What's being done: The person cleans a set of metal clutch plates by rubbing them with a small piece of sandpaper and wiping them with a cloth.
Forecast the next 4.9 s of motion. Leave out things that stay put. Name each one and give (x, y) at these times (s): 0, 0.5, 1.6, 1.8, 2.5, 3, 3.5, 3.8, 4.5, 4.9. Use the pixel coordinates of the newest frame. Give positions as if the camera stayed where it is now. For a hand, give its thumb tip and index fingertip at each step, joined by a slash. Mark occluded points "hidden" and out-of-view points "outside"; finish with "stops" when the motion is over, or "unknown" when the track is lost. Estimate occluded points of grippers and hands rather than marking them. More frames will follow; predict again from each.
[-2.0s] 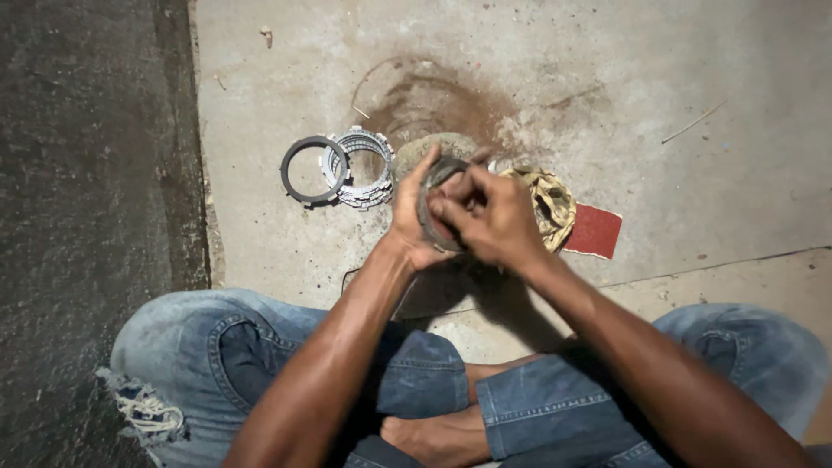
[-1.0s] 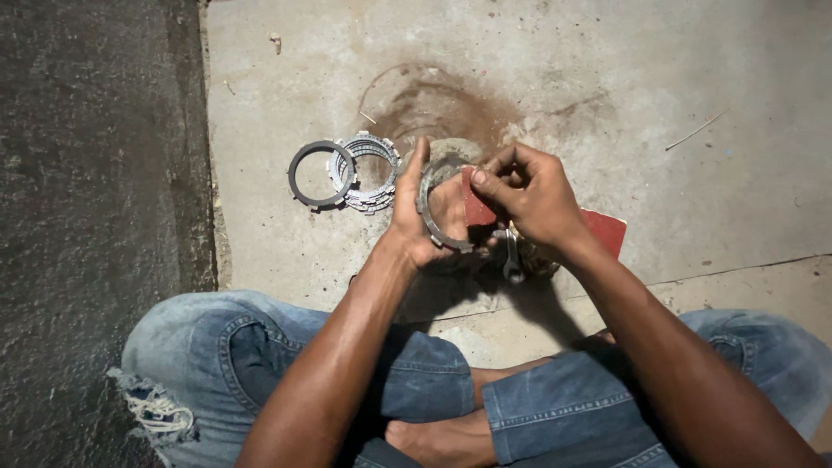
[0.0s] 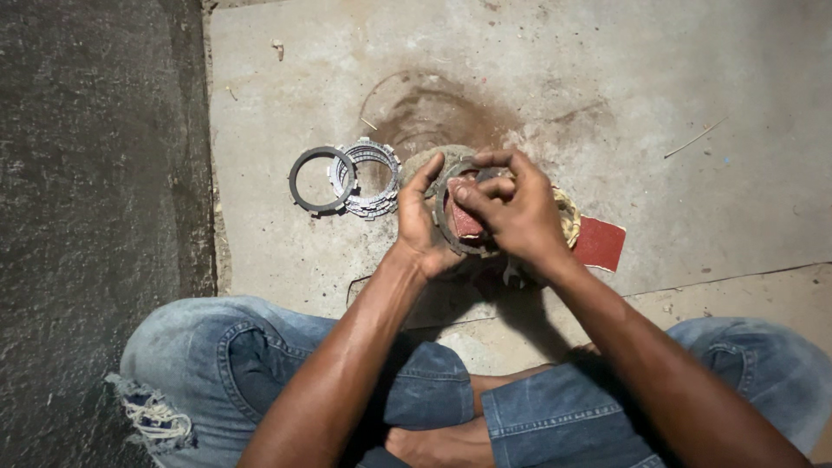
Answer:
grey toothed clutch plate ring: (478, 207) (468, 209) (474, 215) (476, 215) (473, 217) (476, 225) (488, 221) (483, 219) (469, 218) (469, 219)
small folded red sandpaper piece: (464, 211) (452, 238) (452, 242) (455, 237) (454, 239) (464, 235) (486, 207) (464, 240) (454, 257) (451, 243)
left hand: (436, 155)/(493, 166) (439, 162)/(487, 162) (442, 160)/(496, 158) (445, 166)/(494, 159) (444, 166)/(495, 158) (444, 183)/(488, 179) (450, 165)/(515, 178) (448, 175)/(492, 193) (447, 158)/(503, 162) (446, 163)/(498, 171)
right hand: (462, 192)/(470, 176) (446, 208)/(458, 207) (451, 198)/(462, 202) (452, 203)/(464, 206) (449, 207)/(461, 210) (460, 200)/(474, 203) (482, 177)/(488, 161) (459, 219)/(459, 199) (451, 227)/(453, 217) (445, 221)/(452, 213)

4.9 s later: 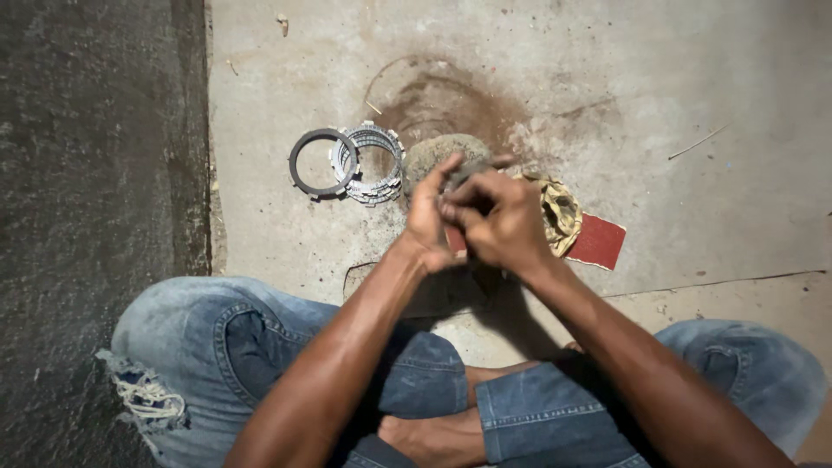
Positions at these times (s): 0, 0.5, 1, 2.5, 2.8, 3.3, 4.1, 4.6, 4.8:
grey toothed clutch plate ring: (473, 213) (472, 214) (455, 219) (462, 218) (465, 221) (468, 224) (438, 199) (430, 185) (452, 181)
small folded red sandpaper piece: (455, 237) (452, 238) (446, 254) (447, 244) (450, 238) (454, 237) (479, 233) (486, 233) (508, 222)
left hand: (452, 155)/(504, 165) (448, 156)/(497, 180) (452, 153)/(458, 186) (463, 159)/(491, 177) (467, 159)/(481, 184) (467, 163)/(480, 183) (416, 130)/(464, 135) (389, 126)/(449, 103) (411, 146)/(452, 116)
right hand: (449, 214)/(456, 207) (444, 212)/(450, 203) (439, 225)/(444, 221) (443, 210)/(455, 209) (443, 207)/(458, 208) (452, 209)/(459, 208) (472, 204)/(480, 196) (480, 201)/(473, 202) (492, 187)/(491, 193)

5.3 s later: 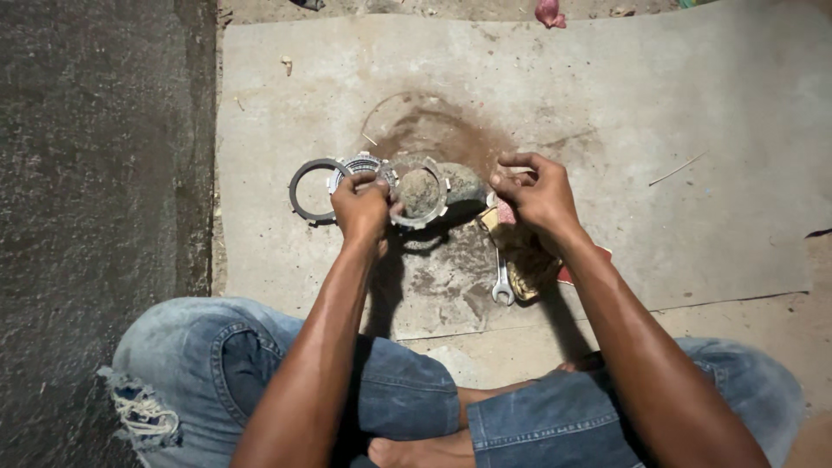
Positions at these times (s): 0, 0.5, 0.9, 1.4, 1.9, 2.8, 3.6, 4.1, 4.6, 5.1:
grey toothed clutch plate ring: (416, 194) (419, 196) (422, 196) (420, 194) (420, 195) (424, 198) (429, 199) stops
small folded red sandpaper piece: (503, 209) (470, 218) (458, 209) (458, 211) (462, 212) (461, 218) (463, 208) (466, 208) (467, 222) (466, 221)
left hand: (385, 180)/(377, 174) (442, 223)/(383, 152) (438, 236)/(393, 158) (440, 233)/(413, 152) (448, 238)/(418, 153) (444, 229)/(421, 174) (449, 243)/(428, 192) (450, 237)/(430, 192) stops
right hand: (495, 182)/(501, 165) (465, 201)/(468, 189) (451, 193)/(462, 184) (452, 189)/(467, 185) (460, 192)/(470, 191) (457, 195)/(468, 194) (463, 187)/(472, 186) (464, 184)/(474, 185) (467, 192)/(475, 193) (465, 196)/(474, 195)

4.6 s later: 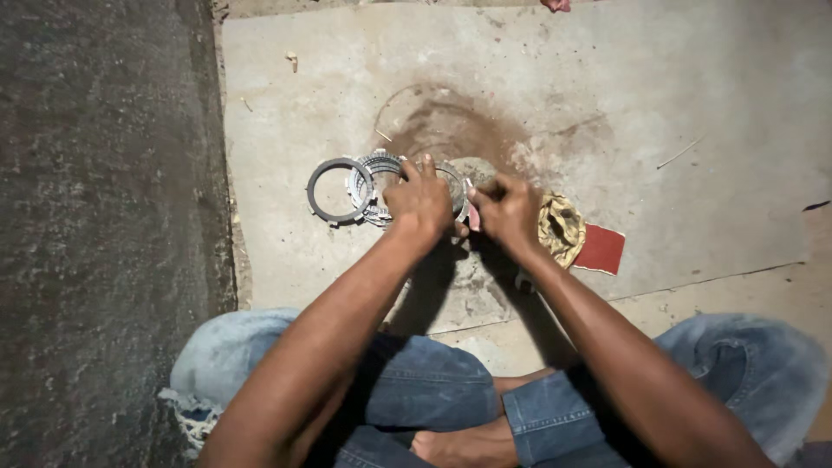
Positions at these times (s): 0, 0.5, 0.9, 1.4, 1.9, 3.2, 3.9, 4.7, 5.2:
small folded red sandpaper piece: (473, 216) (472, 215) (472, 206) (472, 225) (470, 233) (482, 220) (482, 245) (478, 244) (474, 236)
left hand: (459, 229)/(435, 185) (457, 230)/(434, 186) (460, 238)/(434, 188) (442, 205)/(436, 187) (457, 223)/(436, 189) (456, 219)/(439, 189) (450, 216)/(436, 185) (461, 227)/(439, 187) (466, 240)/(434, 190)
right hand: (471, 186)/(480, 186) (470, 189)/(479, 189) (470, 183)/(480, 184) (472, 195)/(480, 195) (472, 206)/(482, 210) (480, 204)/(488, 206) (477, 217)/(485, 215) (473, 213)/(483, 213) (474, 208)/(484, 210)

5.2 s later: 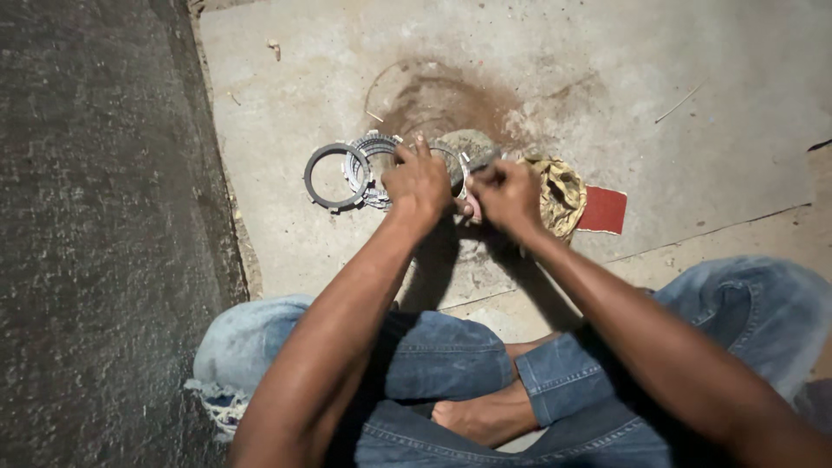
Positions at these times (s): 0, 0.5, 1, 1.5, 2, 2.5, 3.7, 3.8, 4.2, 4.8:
grey toothed clutch plate ring: (435, 174) (436, 176) (438, 174) (436, 173) (437, 173) (464, 166) (462, 150) (470, 153) (464, 160) (471, 163)
small folded red sandpaper piece: (473, 208) (474, 186) (475, 198) (476, 210) (524, 193) (504, 198) (530, 188) (511, 189) (492, 204) (491, 214)
left hand: (465, 212)/(429, 165) (467, 215)/(431, 165) (458, 199)/(435, 161) (458, 199)/(433, 163) (443, 209)/(437, 121) (460, 216)/(474, 104) (425, 114)/(453, 110) (433, 117)/(461, 110) (430, 124)/(453, 104) (439, 132)/(463, 109)
right hand: (470, 180)/(481, 181) (472, 167)/(482, 168) (474, 168)/(485, 169) (472, 179)/(482, 178) (522, 170)/(525, 161) (494, 173)/(490, 168) (526, 157)/(517, 160) (511, 160)/(506, 159) (489, 167)/(486, 161) (480, 183)/(473, 179)

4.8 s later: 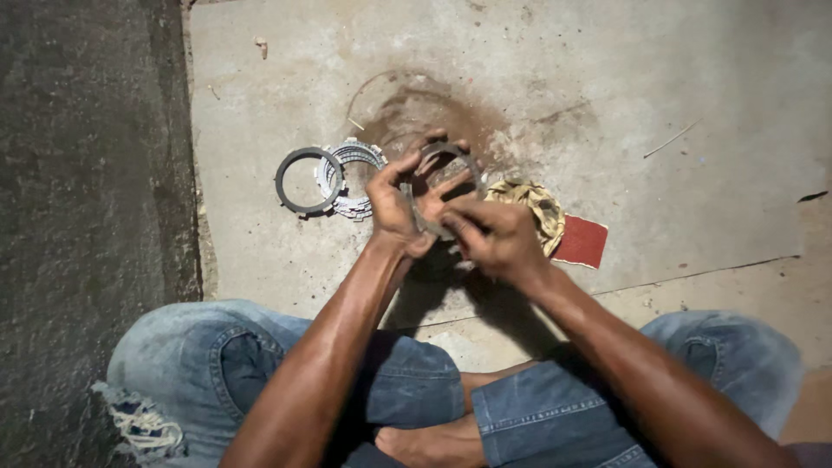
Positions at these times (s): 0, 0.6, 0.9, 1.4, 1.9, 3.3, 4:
grey toothed clutch plate ring: (445, 189) (446, 188) (444, 188) (440, 182) (439, 183) (454, 184) (430, 176)
small folded red sandpaper piece: (464, 242) (480, 225) (469, 233) (499, 213) (479, 216) (469, 230) (465, 200)
left hand: (412, 154)/(441, 132) (415, 158)/(442, 132) (412, 159)/(441, 133) (397, 159)/(428, 124) (408, 171)/(427, 127) (424, 176)/(441, 129) (392, 157)/(416, 123)
right hand: (455, 209)/(449, 204) (463, 201)/(458, 196) (456, 213)/(454, 204) (498, 176)/(497, 169) (487, 188)/(496, 180) (484, 196)/(489, 195) (465, 229)/(461, 203)

